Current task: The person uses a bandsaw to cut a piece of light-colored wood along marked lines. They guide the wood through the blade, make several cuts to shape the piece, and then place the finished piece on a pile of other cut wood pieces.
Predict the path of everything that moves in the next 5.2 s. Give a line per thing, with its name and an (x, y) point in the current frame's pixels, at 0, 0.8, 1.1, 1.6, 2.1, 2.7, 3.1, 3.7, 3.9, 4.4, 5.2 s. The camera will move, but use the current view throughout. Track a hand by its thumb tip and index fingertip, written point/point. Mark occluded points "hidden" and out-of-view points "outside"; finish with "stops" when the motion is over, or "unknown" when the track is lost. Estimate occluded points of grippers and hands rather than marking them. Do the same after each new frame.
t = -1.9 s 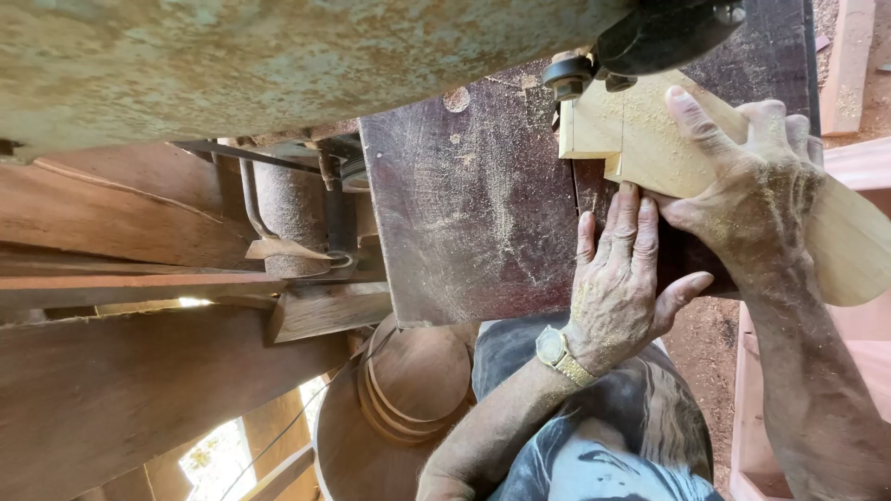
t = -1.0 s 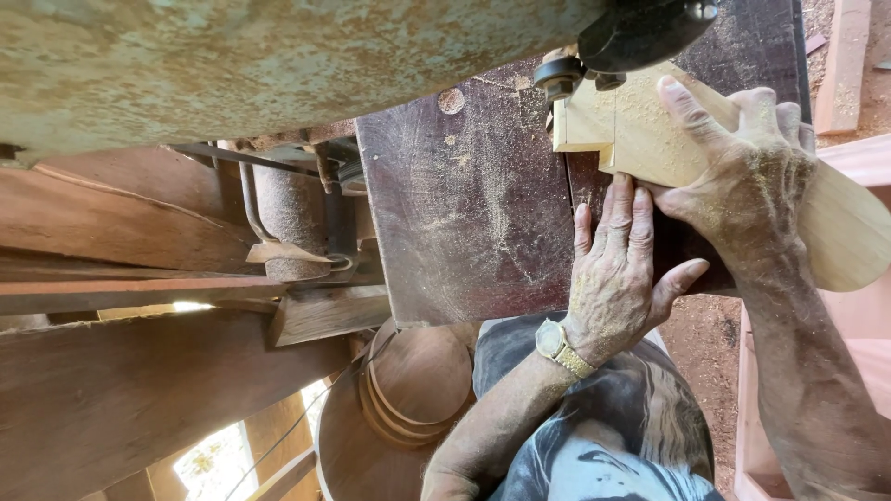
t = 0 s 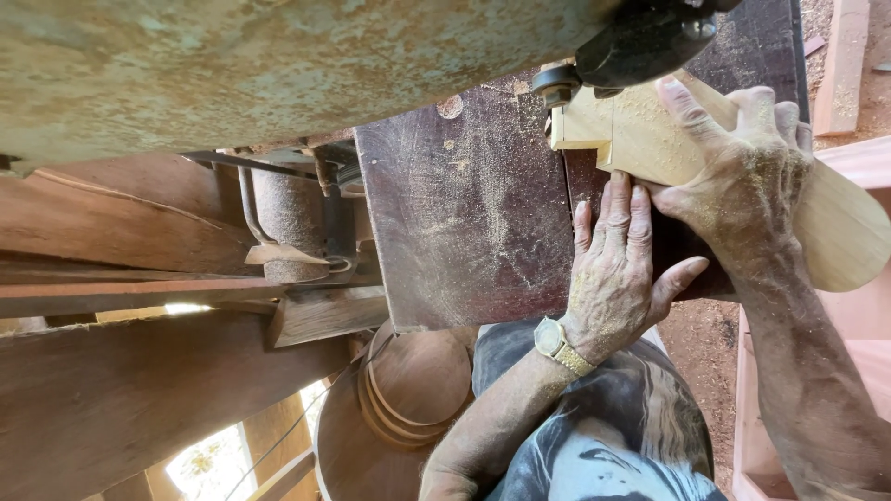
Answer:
light wooden scroll-shaped leg with cut tenon: (728, 161) (724, 159) (724, 157) (722, 153) (725, 151) (746, 143) (727, 132) (762, 110) (748, 115) (745, 118) (748, 126)
left hand: (701, 267)/(635, 188) (699, 260)/(634, 184) (700, 259)/(633, 180) (701, 252)/(632, 175) (703, 248)/(634, 173) (706, 281)/(664, 226) (468, 305)/(468, 299) (564, 99)/(582, 72) (571, 96)/(583, 78) (564, 82)/(570, 80) (526, 38)/(547, 34)
right hand: (653, 192)/(673, 83) (655, 186)/(675, 89) (655, 187)/(675, 89) (653, 181)/(672, 85) (643, 172)/(670, 80) (621, 158)/(688, 48) (644, 165)/(688, 72) (681, 142)/(741, 51) (677, 149)/(730, 53) (671, 148)/(722, 56) (667, 143)/(719, 57)

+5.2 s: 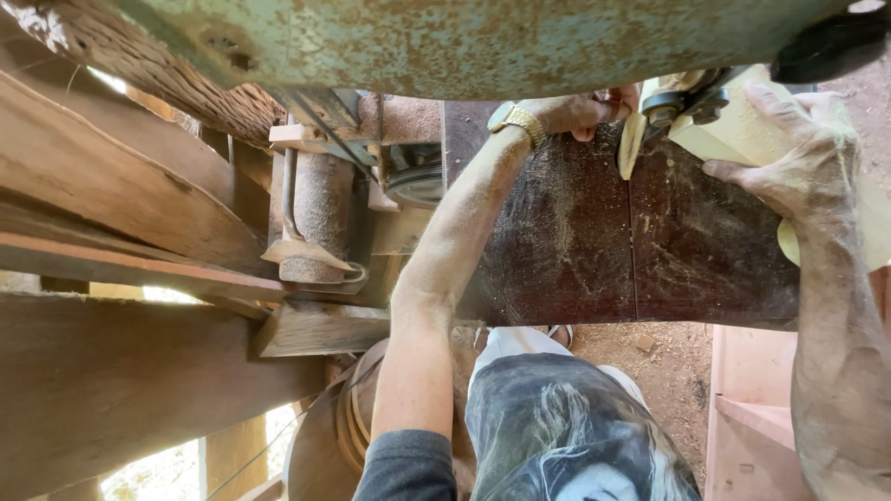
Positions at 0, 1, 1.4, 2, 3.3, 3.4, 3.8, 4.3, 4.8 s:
light wooden scroll-shaped leg with cut tenon: (780, 156) (725, 227) (722, 336) (755, 449) (776, 54) (778, 17) outside outside outside
small square wood offcut: (650, 92) (692, 156) (692, 156) (692, 156) hidden hidden hidden hidden hidden
thin wood sliver offcut: (631, 145) (631, 145) (631, 145) (604, 221) hidden hidden hidden hidden hidden
left hand: (582, 65)/(602, 64) (845, 403)/(739, 331) (791, 457)/(740, 426) outside unknown
right hand: (704, 167)/(759, 95) (706, 244)/(751, 186) (740, 153)/(738, 155) (596, 224)/(587, 225) (763, 71)/(751, 69) (734, 89)/(728, 87) outside outside outside

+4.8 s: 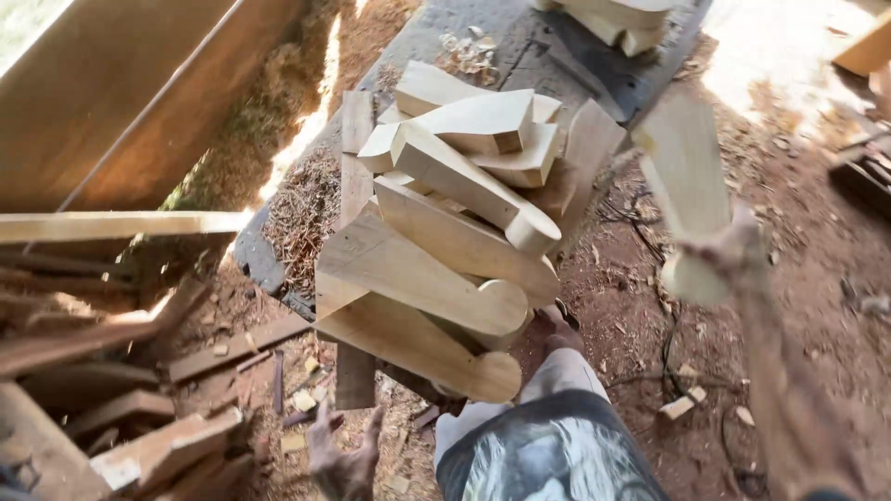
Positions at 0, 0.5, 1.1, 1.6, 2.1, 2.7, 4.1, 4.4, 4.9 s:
light wooden scroll-shaped leg with cut tenon: (688, 192) (669, 84) hidden hidden hidden hidden hidden hidden hidden
light wooden scroll-shaped leg with pencil lines: hidden hidden hidden hidden hidden hidden (534, 477) outside outside
wavy curved light wooden piece: (459, 121) (459, 121) (459, 121) (397, 280) (344, 417) (650, 136) hidden hidden hidden
left hand: (379, 414)/(321, 401) (376, 441)/(335, 442) (390, 488)/(367, 487) (417, 474)/(391, 454) outside outside outside outside outside/(396, 458)
right hand: (690, 221)/(696, 216) (667, 116)/(672, 93) (520, 133)/(526, 58) (378, 344)/(373, 269) (452, 478)/(421, 415) (669, 172)/(692, 118) (526, 479)/(501, 409) outside outside

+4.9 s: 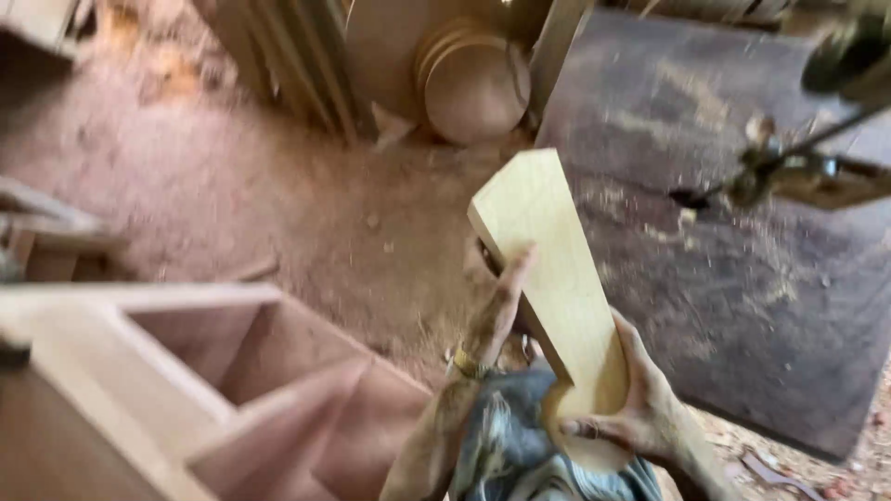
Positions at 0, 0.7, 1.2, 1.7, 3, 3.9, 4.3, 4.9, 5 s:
light wooden scroll-shaped leg with pencil lines: (560, 299) (619, 306) (619, 286) (585, 205) (723, 85) (739, 63) (745, 61) (749, 56) (751, 54)
left hand: (530, 247)/(495, 229) (612, 270)/(584, 225) (609, 272)/(590, 205) (435, 236)/(507, 160) (620, 138)/(742, 60) (674, 96)/(844, 53) (681, 98)/(853, 49) (689, 93)/(863, 47) (690, 92)/(865, 45)
right hand: (560, 420)/(603, 299) (577, 376)/(660, 330) (559, 338)/(652, 323) (498, 187)/(597, 266) (711, 134)/(841, 199) (739, 108)/(808, 169) (727, 107)/(809, 163) (733, 103)/(812, 160) (737, 101)/(814, 160)

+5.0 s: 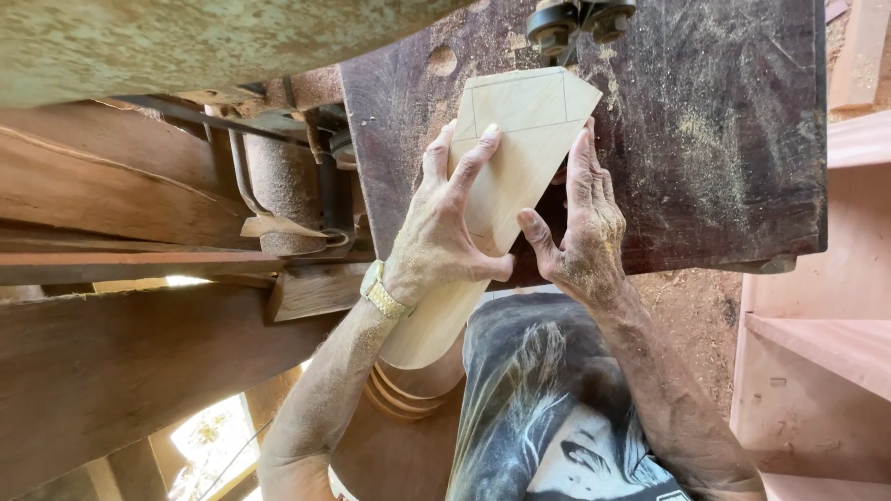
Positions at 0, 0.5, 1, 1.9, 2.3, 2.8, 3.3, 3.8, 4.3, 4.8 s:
left hand: (506, 263)/(494, 129) (506, 263)/(493, 127) (513, 257)/(494, 122) (516, 256)/(492, 124) (517, 255)/(496, 119) (518, 251)/(496, 119) (516, 250)/(496, 117) stops
right hand: (519, 214)/(592, 136) (520, 212)/(587, 135) (519, 215)/(585, 137) (513, 231)/(564, 161) (513, 228)/(567, 159) (517, 224)/(569, 156) (517, 222)/(569, 154) stops

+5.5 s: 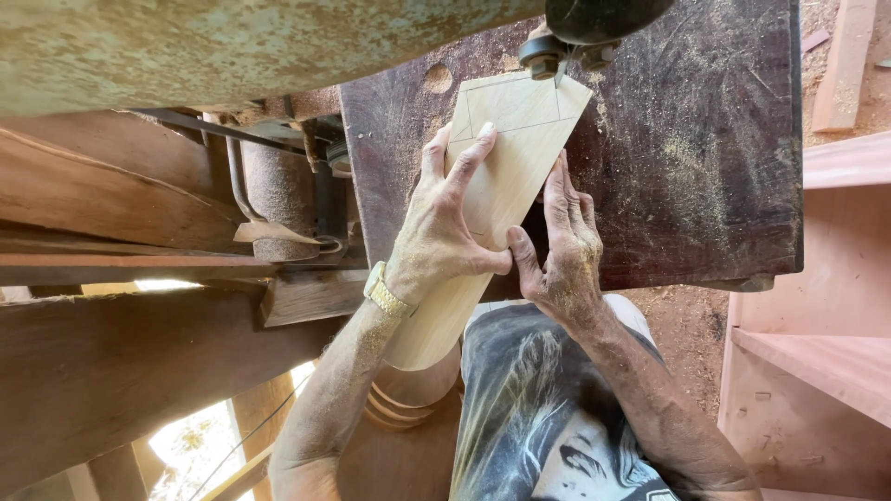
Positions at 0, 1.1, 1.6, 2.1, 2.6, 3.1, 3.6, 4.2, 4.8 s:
light wooden scroll-shaped leg with pencil lines: (475, 210) (479, 206) (479, 206) (480, 206) (480, 204) (480, 198) (480, 194) stops
left hand: (507, 254)/(488, 124) (516, 247)/(490, 119) (516, 245)/(487, 119) (520, 243)/(486, 116) (520, 239)/(487, 113) (517, 238)/(488, 111) (518, 237)/(486, 105) (517, 231)/(488, 101) (518, 226)/(486, 97)
right hand: (512, 226)/(564, 162) (518, 220)/(566, 153) (523, 224)/(557, 167) (525, 219)/(557, 162) (526, 218)/(556, 159) (524, 215)/(558, 157) (525, 213)/(558, 155) stops

